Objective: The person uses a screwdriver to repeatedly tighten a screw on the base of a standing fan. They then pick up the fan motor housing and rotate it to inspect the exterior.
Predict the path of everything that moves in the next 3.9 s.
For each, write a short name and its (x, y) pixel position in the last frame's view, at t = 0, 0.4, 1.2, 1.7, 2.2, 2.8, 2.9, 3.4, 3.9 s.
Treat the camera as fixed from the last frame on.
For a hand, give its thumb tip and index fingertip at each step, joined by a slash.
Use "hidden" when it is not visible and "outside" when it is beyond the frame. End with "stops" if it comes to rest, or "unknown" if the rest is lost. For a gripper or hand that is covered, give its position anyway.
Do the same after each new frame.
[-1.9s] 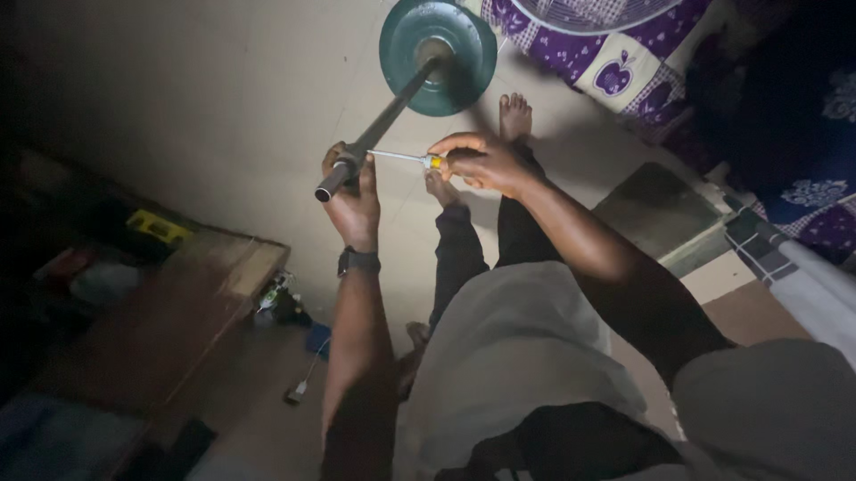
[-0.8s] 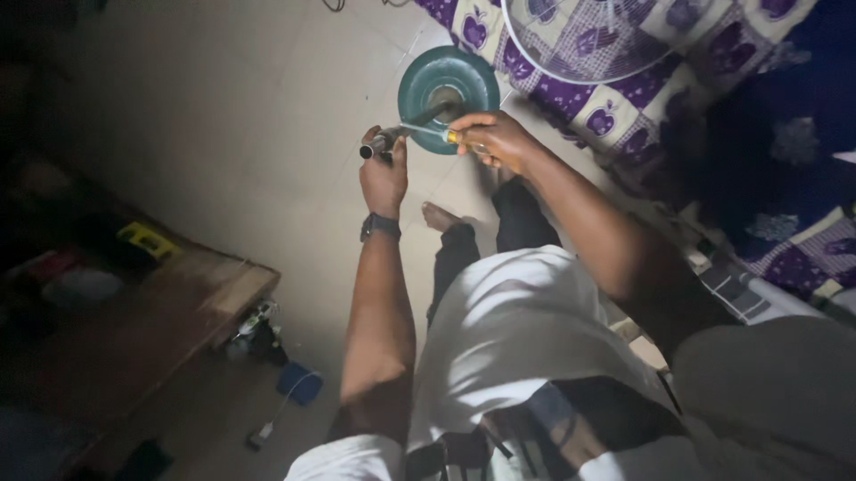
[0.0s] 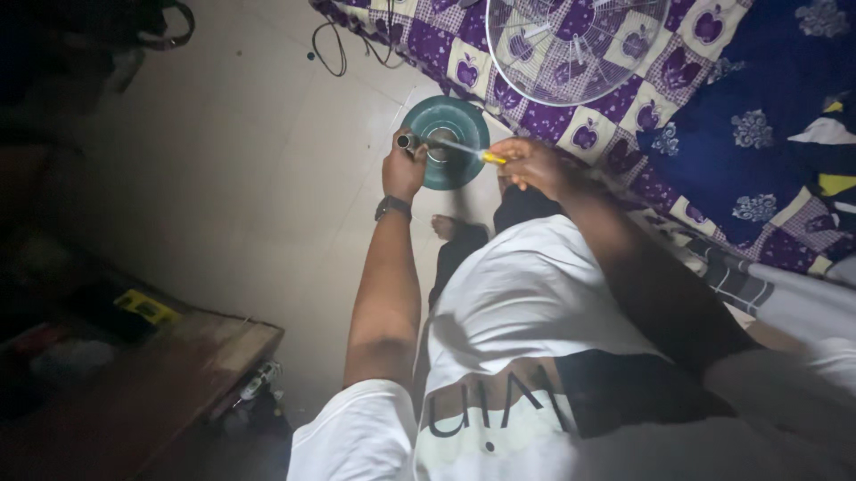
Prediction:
yellow-handled screwdriver: (483, 155) (476, 133) (469, 123) (468, 123) (467, 123) (469, 125) (469, 122) stops
fan stand with metal pole and round green base: (435, 144) (438, 127) (450, 113) stops
left hand: (425, 145)/(409, 128) (419, 150)/(401, 136) (420, 151)/(414, 156) (421, 149)/(404, 145) (421, 149)/(416, 153) (422, 148)/(408, 143) stops
right hand: (501, 171)/(492, 154) (508, 127)/(500, 121) (492, 109)/(485, 109) (491, 110)/(485, 109) (491, 110)/(485, 109) (493, 111)/(487, 109) (493, 107)/(487, 107) (484, 110)/(482, 105) (487, 111)/(484, 103)

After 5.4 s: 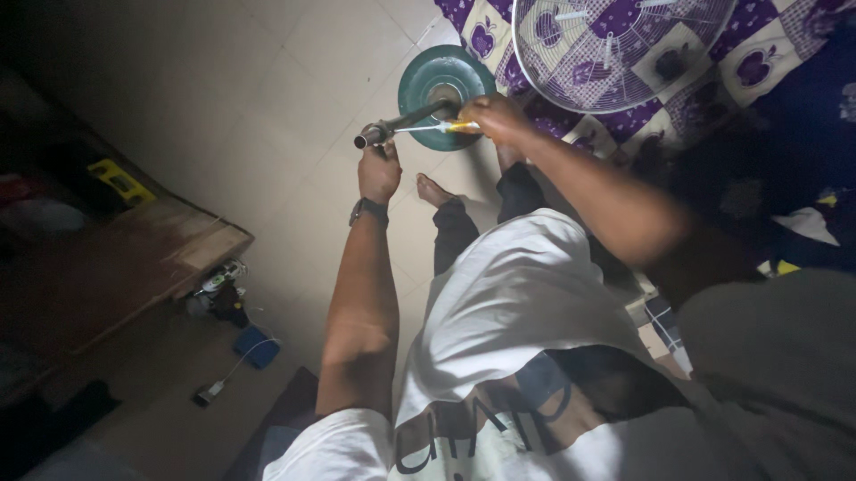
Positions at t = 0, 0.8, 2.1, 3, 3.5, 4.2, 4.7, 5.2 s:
yellow-handled screwdriver: (447, 127) (445, 128) (443, 127) (444, 126) (446, 130) (445, 126) (453, 129) (420, 119)
left hand: (391, 141)/(385, 142) (389, 143)/(386, 147) (391, 143)/(372, 124) (392, 141)/(384, 142) (390, 138)/(384, 136) (397, 136)/(390, 149) (397, 132)/(388, 144) (397, 146)/(366, 121)
right hand: (464, 112)/(462, 115) (450, 141)/(462, 121) (460, 127)/(461, 120) (469, 118)/(461, 119) (475, 109)/(465, 119) (462, 120)/(457, 120) (474, 129)/(469, 126) (443, 147)/(440, 129)

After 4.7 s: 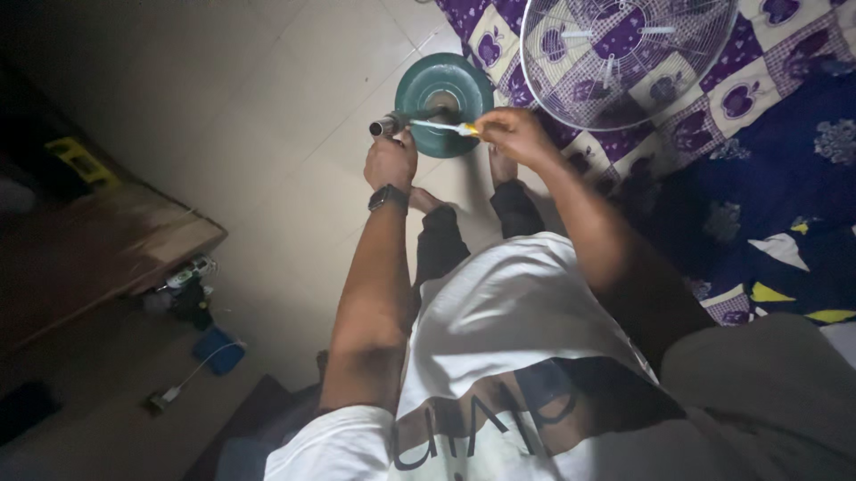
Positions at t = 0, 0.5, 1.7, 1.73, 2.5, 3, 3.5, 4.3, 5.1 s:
yellow-handled screwdriver: (463, 130) (438, 112) outside outside outside (270, 112) (303, 169) (310, 180) (319, 234)
fan stand with metal pole and round green base: (429, 111) (421, 118) (385, 101) (385, 101) (385, 101) (385, 101) (385, 101) (410, 124) (397, 136)
left hand: (407, 128)/(394, 140) (406, 141)/(374, 114) (104, 26)/outside (101, 13)/outside outside outside (320, 91)/(355, 90) (380, 147)/(391, 138) (369, 153)/(387, 143)
right hand: (485, 131)/(479, 128) (460, 143)/(457, 125) (206, 23)/(212, 7) (201, 12)/outside outside (240, 118)/(266, 118) (281, 168)/(293, 160) (284, 181)/(299, 176) (293, 236)/(311, 230)

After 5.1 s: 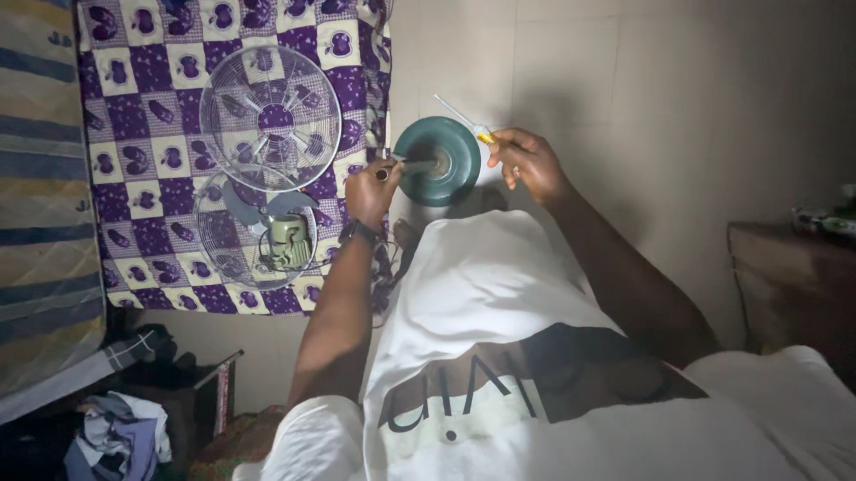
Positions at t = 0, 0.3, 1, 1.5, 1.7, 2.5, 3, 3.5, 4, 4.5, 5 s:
yellow-handled screwdriver: (481, 132) (478, 141) (438, 180) (421, 220) (426, 214) (463, 113) (457, 111) (455, 110) (461, 92) (458, 93) (457, 79)
fan stand with metal pole and round green base: (425, 164) (423, 162) (420, 162) (418, 164) (416, 154) (423, 108) (425, 99) stops
left hand: (403, 164)/(391, 160) (403, 163)/(392, 161) (407, 172)/(397, 140) (413, 171)/(407, 134) (413, 143)/(401, 110) (406, 85)/(401, 61) (397, 89)/(390, 76) (400, 92)/(383, 75) (400, 85)/(387, 76) stops
right hand: (503, 149)/(489, 142) (499, 158)/(491, 154) (450, 203)/(448, 194) (427, 238)/(425, 227) (431, 236)/(431, 224) (470, 132)/(467, 121) (469, 123)/(467, 115) (473, 116)/(474, 109) (484, 90)/(481, 84) (484, 86)/(480, 84) (476, 73)/(475, 63)

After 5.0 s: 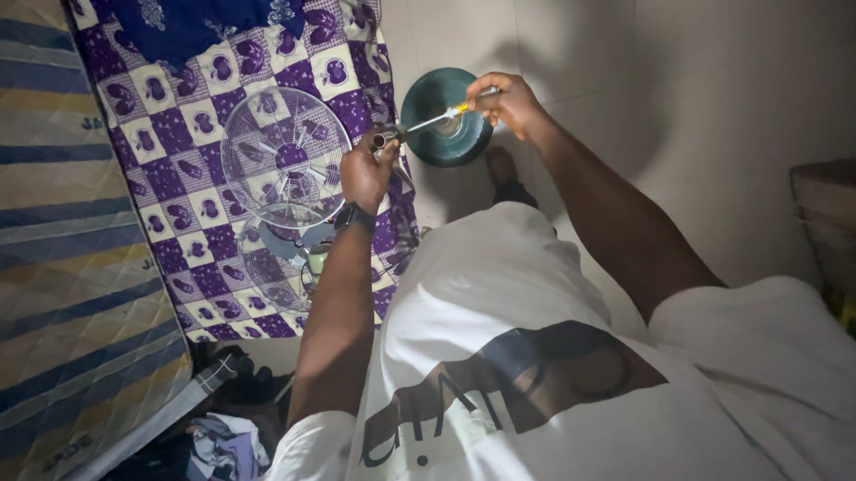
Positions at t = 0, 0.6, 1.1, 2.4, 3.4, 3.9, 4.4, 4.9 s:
fan stand with metal pole and round green base: (432, 124) (436, 123) (436, 120) (441, 121) (441, 120) (440, 128) (428, 152) (422, 150)
right hand: (472, 104)/(469, 91) (460, 104)/(463, 95) (465, 101)/(467, 93) (469, 105)/(476, 120) (466, 103)/(471, 107) (465, 103)/(470, 93) (468, 107)/(469, 100) (462, 96)/(469, 91)

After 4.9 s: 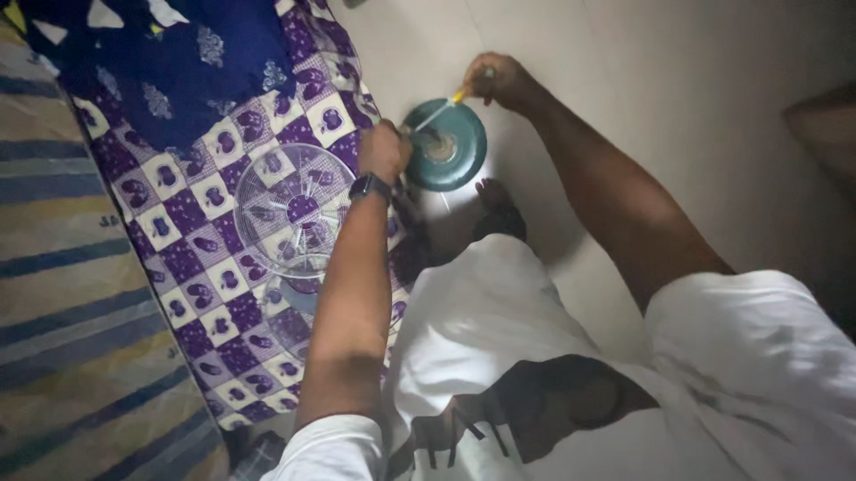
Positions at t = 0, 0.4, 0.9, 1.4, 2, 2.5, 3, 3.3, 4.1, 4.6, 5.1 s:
yellow-handled screwdriver: (453, 100) (455, 99) (455, 97) (449, 91) (444, 88) (450, 95) (463, 110) (478, 106) hidden hidden hidden
fan stand with metal pole and round green base: (435, 143) (433, 138) (435, 134) (436, 129) (439, 122) (436, 121) (435, 122) (443, 121) (442, 99) stops
left hand: (408, 123)/(394, 128) (408, 128)/(396, 136) (412, 119)/(394, 139) (411, 122)/(390, 135) (402, 117)/(389, 146) (411, 125)/(394, 142) (413, 125)/(391, 140) (415, 132)/(381, 136) (416, 133)/(404, 116) (411, 138)/(402, 116) (410, 140)/(404, 120)
right hand: (463, 78)/(467, 74) (471, 78)/(469, 81) (471, 71)/(469, 69) (464, 61)/(461, 64) (459, 62)/(454, 60) (464, 69)/(456, 65) (485, 92)/(478, 90) (505, 84)/(502, 79) (409, 148)/(406, 131) (411, 150)/(410, 139) (408, 146)/(409, 137)

